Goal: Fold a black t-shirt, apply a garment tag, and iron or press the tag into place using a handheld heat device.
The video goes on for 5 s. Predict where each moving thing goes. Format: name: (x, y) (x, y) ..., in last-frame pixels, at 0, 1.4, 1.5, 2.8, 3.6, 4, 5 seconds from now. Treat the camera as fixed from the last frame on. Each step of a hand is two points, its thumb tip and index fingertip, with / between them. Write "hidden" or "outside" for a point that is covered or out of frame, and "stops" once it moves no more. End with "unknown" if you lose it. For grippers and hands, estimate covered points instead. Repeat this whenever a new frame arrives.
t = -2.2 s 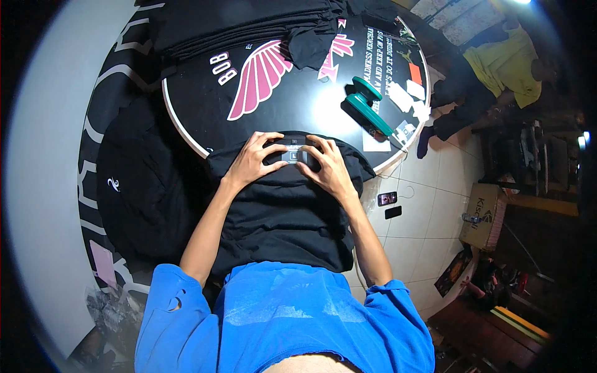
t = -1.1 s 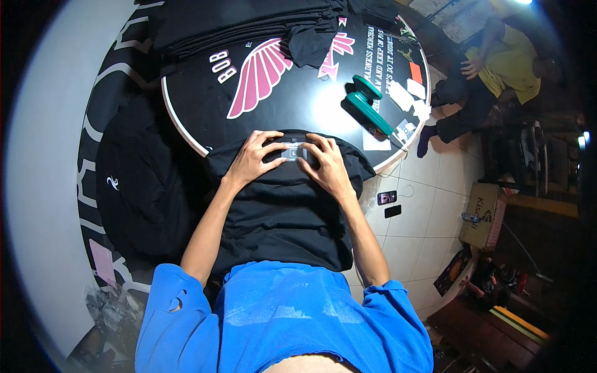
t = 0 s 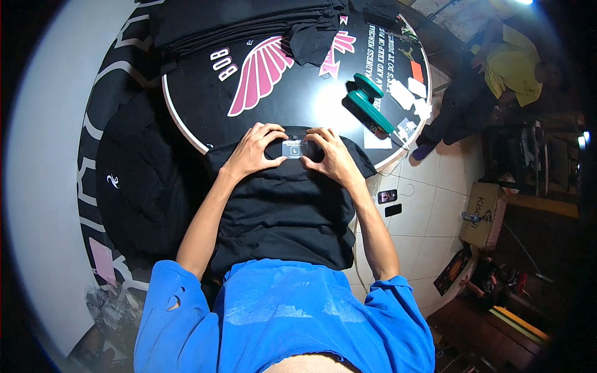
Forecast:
left hand: (282, 159)/(283, 139) (264, 146)/(267, 138) (261, 149)/(266, 141) (266, 168)/(253, 127) (263, 161)/(253, 129) (274, 162)/(280, 148) (278, 165)/(285, 150)
right hand: (305, 159)/(307, 141) (324, 150)/(323, 141) (325, 152)/(325, 142) (322, 163)/(333, 133) (320, 169)/(330, 138) (308, 170)/(309, 148) unknown

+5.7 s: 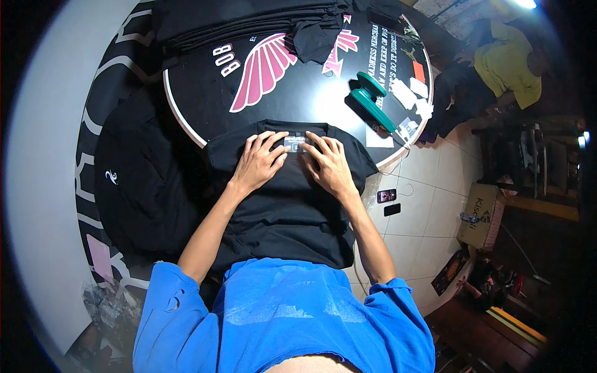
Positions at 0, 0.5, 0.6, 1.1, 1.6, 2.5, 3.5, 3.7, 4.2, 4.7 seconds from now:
left hand: (284, 158)/(285, 149) (284, 158)/(283, 151) (285, 158)/(283, 151) (285, 155)/(282, 149) (287, 156)/(286, 141) (267, 183)/(253, 126) (295, 139)/(294, 130) (296, 138)/(296, 129) (299, 130)/(296, 126) (299, 132)/(297, 128)
right hand: (306, 160)/(302, 145) (306, 161)/(302, 145) (306, 161)/(302, 146) (306, 159)/(303, 145) (307, 158)/(304, 142) (309, 176)/(326, 133) (297, 173)/(298, 155) (309, 169)/(312, 153) (368, 119)/(378, 107) (328, 152)/(327, 140)

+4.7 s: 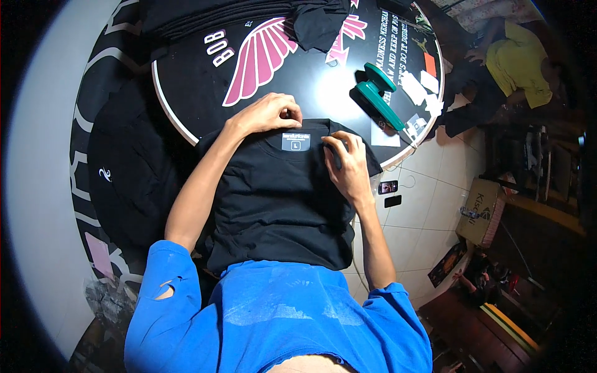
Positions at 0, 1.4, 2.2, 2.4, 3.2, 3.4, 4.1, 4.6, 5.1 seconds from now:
green handheld mini iron: (379, 95) (379, 95) (379, 95) (379, 95) (383, 87) (384, 101) (319, 146) (318, 152) (310, 148)
left hand: (299, 127)/(296, 122) (289, 135)/(300, 125) (292, 146)/(300, 120) (295, 155)/(302, 119) (298, 164)/(307, 117) (297, 163)/(304, 110) (296, 167)/(299, 101) (296, 167)/(299, 100) (286, 171)/(302, 100)
right hand: (330, 150)/(329, 138) (314, 161)/(316, 145) (313, 163)/(311, 155) (313, 167)/(310, 158) (385, 105)/(393, 96) (393, 121)/(392, 112) (328, 163)/(332, 139) (329, 167)/(332, 143) (321, 163)/(327, 138)

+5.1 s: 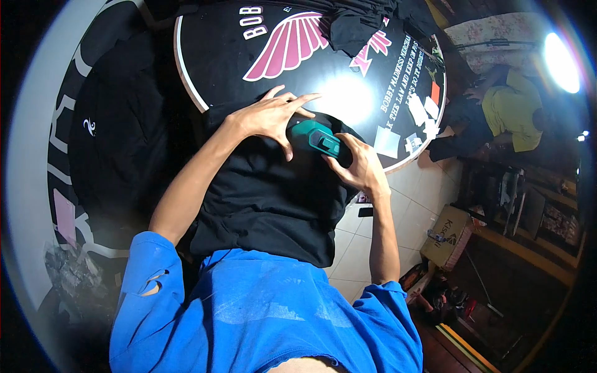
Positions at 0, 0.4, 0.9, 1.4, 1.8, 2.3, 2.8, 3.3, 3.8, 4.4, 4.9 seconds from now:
left hand: (288, 160)/(321, 95) (281, 162)/(320, 98) (286, 163)/(321, 99) (288, 168)/(322, 102) (288, 171)/(322, 103) (288, 173)/(321, 106) (321, 108)/(327, 86) (339, 109)/(337, 108) (335, 108)/(329, 115) stops
right hand: (327, 158)/(336, 136) (324, 156)/(334, 134) (329, 166)/(338, 143) (330, 168)/(336, 146) (327, 164)/(333, 142) (325, 165)/(332, 142) (326, 164)/(331, 143) (315, 174)/(322, 153) (308, 166)/(317, 146) (302, 161)/(313, 142) (299, 154)/(309, 135)

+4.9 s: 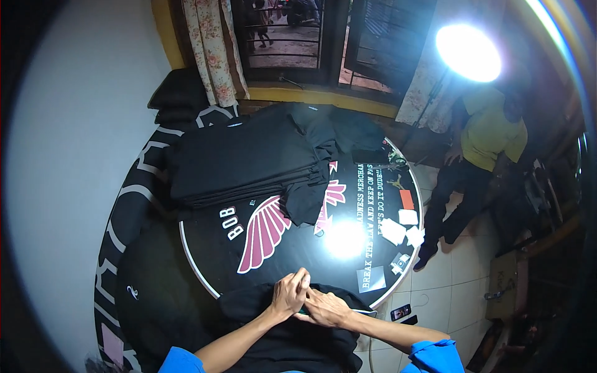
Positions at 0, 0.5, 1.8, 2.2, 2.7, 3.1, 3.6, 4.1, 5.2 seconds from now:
left hand: (308, 277)/(305, 279) (305, 278)/(305, 276) (292, 282)/(299, 281) (300, 276)/(305, 271) (301, 277)/(303, 277) (300, 276)/(302, 281) (295, 275)/(300, 285) (292, 275)/(299, 287) (294, 282)/(297, 276)

